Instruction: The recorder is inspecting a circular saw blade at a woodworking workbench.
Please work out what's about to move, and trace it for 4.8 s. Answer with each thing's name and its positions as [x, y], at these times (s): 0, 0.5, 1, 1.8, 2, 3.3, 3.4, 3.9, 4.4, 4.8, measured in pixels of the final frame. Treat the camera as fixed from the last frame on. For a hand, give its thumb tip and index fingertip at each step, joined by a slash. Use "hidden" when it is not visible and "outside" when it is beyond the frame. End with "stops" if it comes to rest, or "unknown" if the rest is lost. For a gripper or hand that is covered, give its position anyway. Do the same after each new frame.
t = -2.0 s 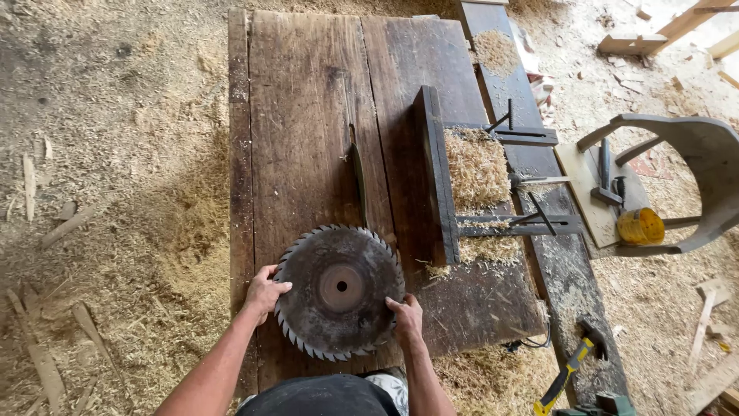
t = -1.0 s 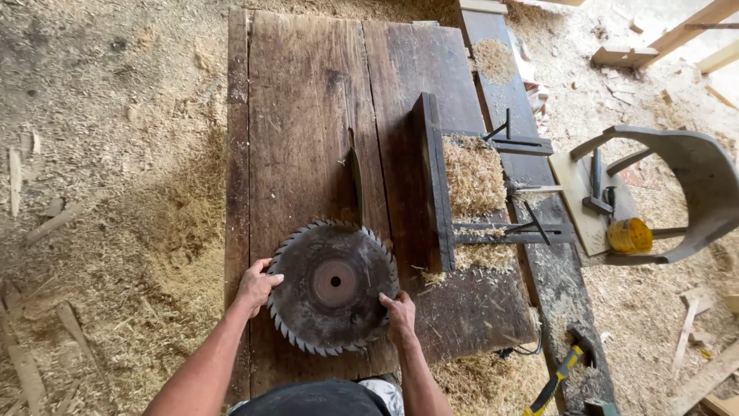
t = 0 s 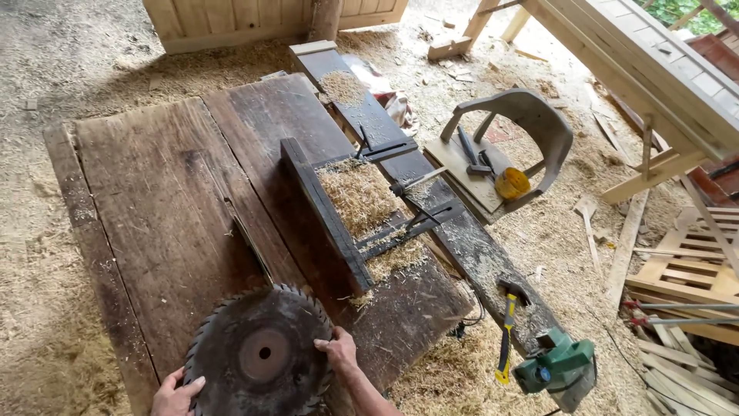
dark round toothed circular saw blade: [262, 355] [266, 355] [268, 357] [274, 350] [276, 349] [279, 348] [280, 345] [273, 348] [268, 349] [267, 353]
left hand: [204, 372]/[192, 366] [205, 371]/[194, 365] [207, 374]/[198, 362] [215, 371]/[201, 359] [216, 371]/[203, 360] [222, 369]/[208, 353] [221, 369]/[207, 353] [212, 368]/[197, 350] [207, 367]/[191, 351] [206, 371]/[188, 354]
right hand: [315, 340]/[323, 332] [318, 341]/[325, 335] [320, 340]/[327, 334] [324, 333]/[331, 325] [325, 332]/[335, 324] [328, 336]/[334, 329] [327, 334]/[334, 326] [320, 341]/[326, 337] [316, 343]/[328, 348] [316, 347]/[328, 352]

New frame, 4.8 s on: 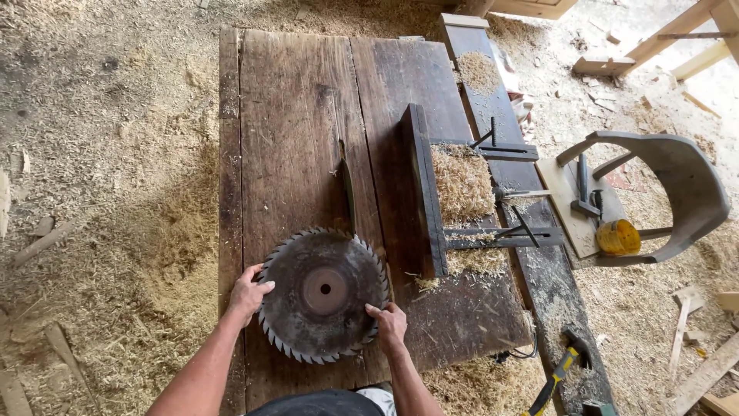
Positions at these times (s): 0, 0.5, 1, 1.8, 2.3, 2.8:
left hand: [272, 286]/[261, 265] [273, 284]/[262, 264] [272, 286]/[262, 266] [274, 288]/[264, 268] [275, 290]/[265, 271] [282, 291]/[271, 287]

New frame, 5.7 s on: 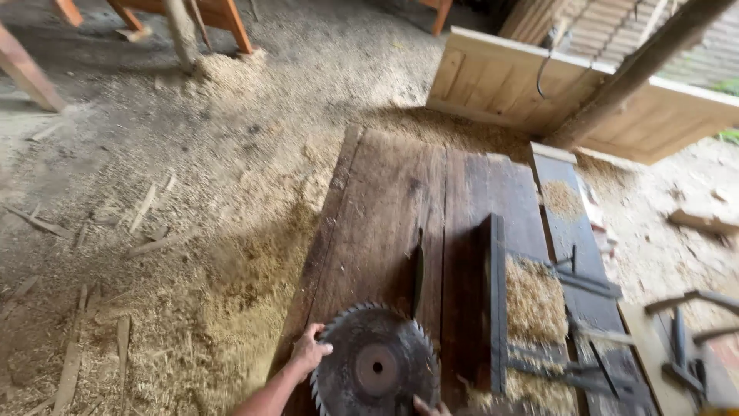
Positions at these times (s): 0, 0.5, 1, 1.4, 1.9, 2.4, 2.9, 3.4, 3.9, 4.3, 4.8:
left hand: [332, 346]/[324, 324] [333, 349]/[326, 329] [334, 349]/[326, 328] [334, 351]/[325, 329] [330, 362]/[322, 349] [330, 353]/[325, 327] [328, 348]/[326, 322] stops

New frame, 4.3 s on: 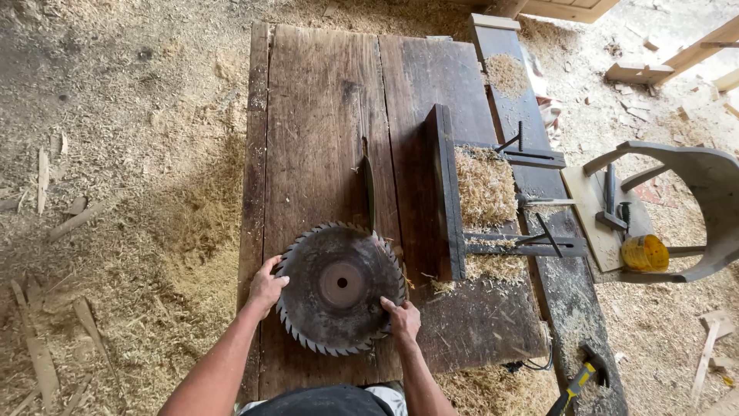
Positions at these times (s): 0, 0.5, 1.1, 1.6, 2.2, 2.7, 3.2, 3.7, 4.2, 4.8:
dark round toothed circular saw blade: [342, 285] [342, 288] [343, 289] [342, 291] [343, 304] [346, 300] [348, 290] stops
left hand: [287, 281]/[279, 257] [287, 282]/[280, 260] [288, 285]/[280, 260] [288, 285]/[280, 262] [286, 302]/[277, 283] [293, 294]/[279, 268] stops
right hand: [383, 300]/[391, 310] [383, 300]/[394, 314] [384, 302]/[395, 316] [385, 303]/[394, 316] [393, 312]/[398, 316] [389, 305]/[396, 304] [392, 294]/[406, 295] [390, 297]/[406, 297] [390, 297]/[409, 297] [391, 296]/[412, 295]

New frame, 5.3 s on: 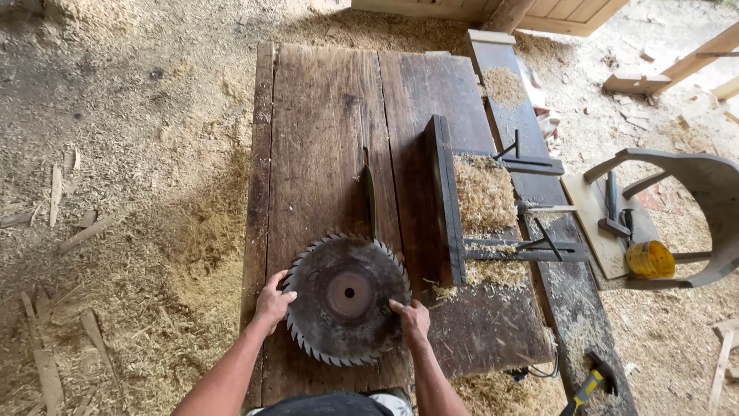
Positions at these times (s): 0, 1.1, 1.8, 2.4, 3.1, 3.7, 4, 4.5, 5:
left hand: [294, 295]/[285, 270] [296, 300]/[287, 275] [297, 306]/[285, 280] [299, 304]/[288, 285] [290, 290]/[284, 272] stops
right hand: [393, 301]/[413, 301] [395, 302]/[417, 303] [398, 310]/[407, 314] [398, 312]/[408, 308] [390, 306]/[399, 302] [387, 304]/[391, 304] stops

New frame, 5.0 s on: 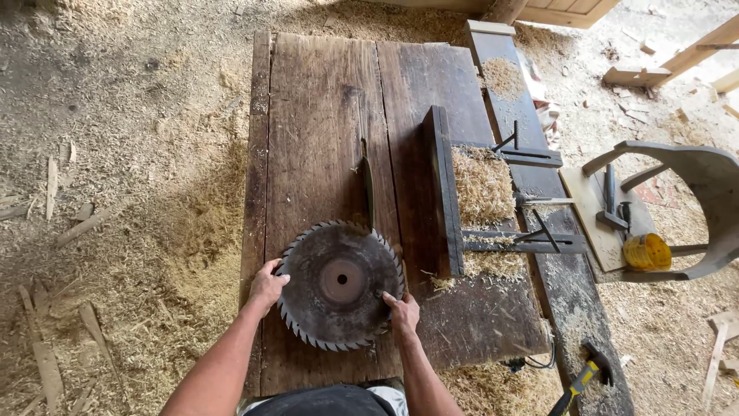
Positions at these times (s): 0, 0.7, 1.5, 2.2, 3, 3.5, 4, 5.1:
dark round toothed circular saw blade: [342, 282] [342, 285] [344, 289] [349, 300] [345, 288] stops
left hand: [288, 278]/[280, 259] [288, 281]/[281, 262] [290, 286]/[281, 267] [295, 297]/[288, 295] [290, 287]/[282, 266] stops
right hand: [385, 292]/[391, 292] [387, 295]/[396, 294] [389, 298]/[394, 298] [400, 305]/[401, 305] [391, 295]/[395, 298] [388, 296]/[398, 295] [387, 296]/[395, 293] [386, 297]/[393, 304]

